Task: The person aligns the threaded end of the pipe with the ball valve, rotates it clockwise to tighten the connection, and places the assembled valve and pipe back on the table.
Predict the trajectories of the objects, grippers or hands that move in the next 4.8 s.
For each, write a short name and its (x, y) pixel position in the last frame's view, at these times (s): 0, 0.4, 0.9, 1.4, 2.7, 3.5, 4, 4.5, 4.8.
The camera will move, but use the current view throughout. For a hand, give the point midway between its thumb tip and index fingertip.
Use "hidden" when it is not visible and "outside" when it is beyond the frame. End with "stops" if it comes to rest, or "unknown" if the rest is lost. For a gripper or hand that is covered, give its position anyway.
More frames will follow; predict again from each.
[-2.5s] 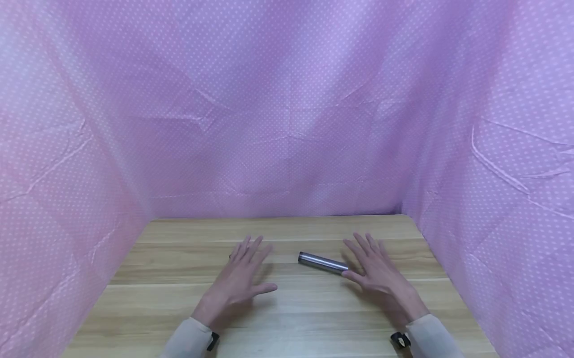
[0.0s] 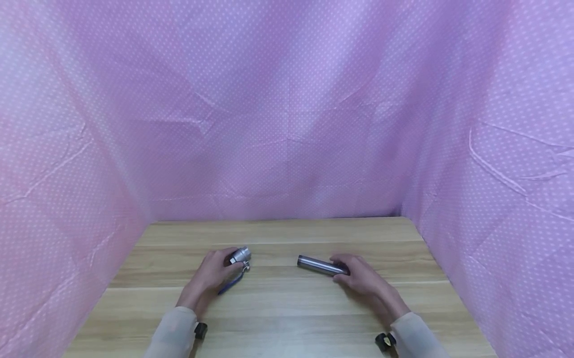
steel ball valve with blue handle: (239, 258) (240, 257) (241, 256) (243, 257) (270, 249) (271, 257) (271, 257) (266, 256) (264, 255)
threaded steel pipe: (323, 266) (323, 267) (323, 266) (325, 262) (325, 241) (323, 249) (323, 249) (320, 255) (317, 248)
left hand: (238, 259) (240, 259) (241, 257) (244, 256) (270, 251) (271, 261) (271, 262) (266, 261) (264, 260)
right hand: (331, 271) (330, 275) (331, 274) (334, 266) (343, 244) (341, 251) stops

